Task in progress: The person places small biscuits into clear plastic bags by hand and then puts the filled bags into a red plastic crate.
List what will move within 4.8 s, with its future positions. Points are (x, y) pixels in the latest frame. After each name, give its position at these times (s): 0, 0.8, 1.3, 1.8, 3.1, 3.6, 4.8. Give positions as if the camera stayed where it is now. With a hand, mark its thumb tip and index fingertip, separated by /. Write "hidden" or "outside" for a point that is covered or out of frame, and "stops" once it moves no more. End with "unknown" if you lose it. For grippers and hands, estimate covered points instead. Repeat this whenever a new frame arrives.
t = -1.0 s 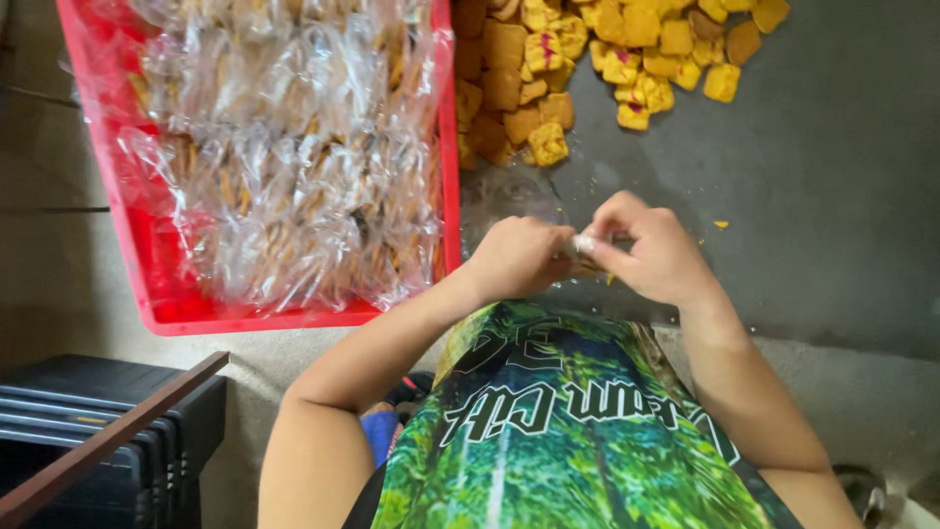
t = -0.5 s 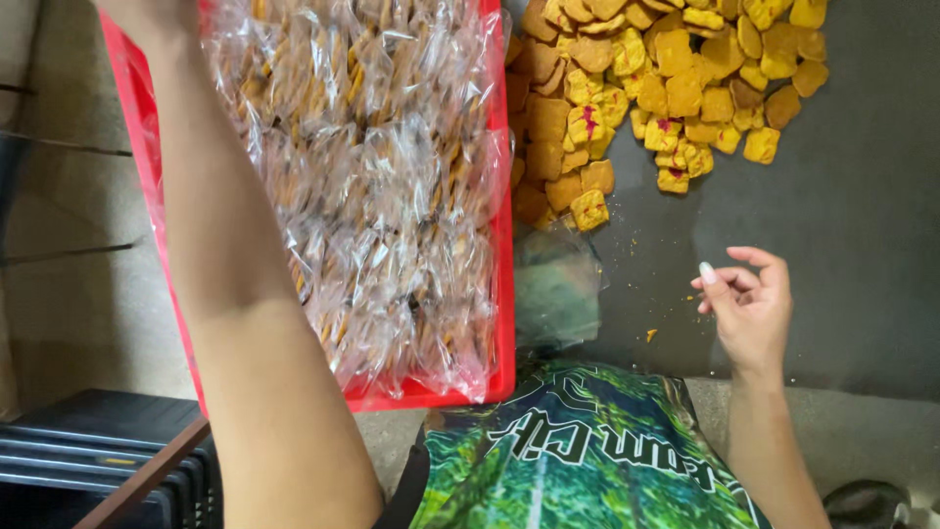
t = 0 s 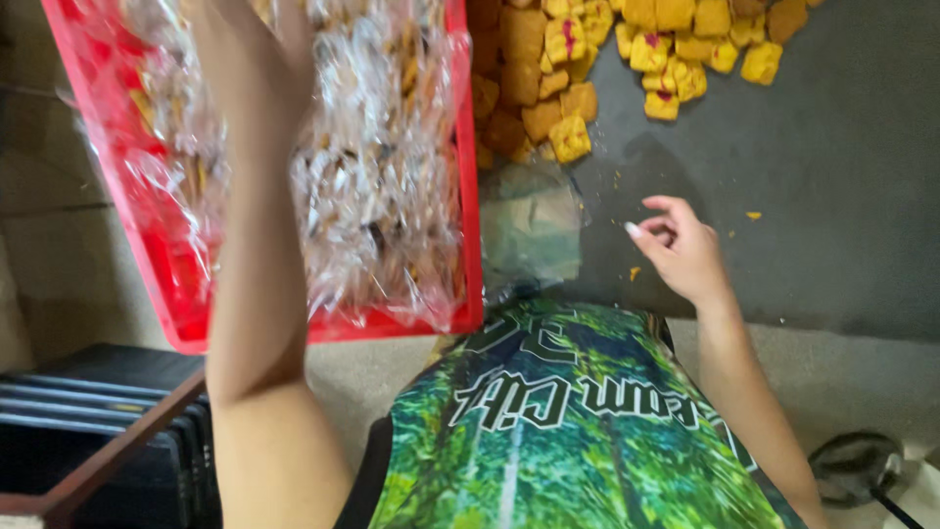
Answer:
empty clear plastic bag: (529, 228) (539, 223) (583, 248) (628, 246) (508, 169) (508, 165) (455, 157)
small bunch of yellow square biscuits: (570, 138) (570, 138) (570, 138) (570, 138) (586, 118) (564, 128) (525, 139)
right hand: (635, 233)/(648, 207) (593, 260)/(596, 226) (621, 228)/(618, 223) (632, 237)/(635, 228) (573, 130)/(602, 113) (560, 137)/(575, 111) (519, 149)/(523, 123)

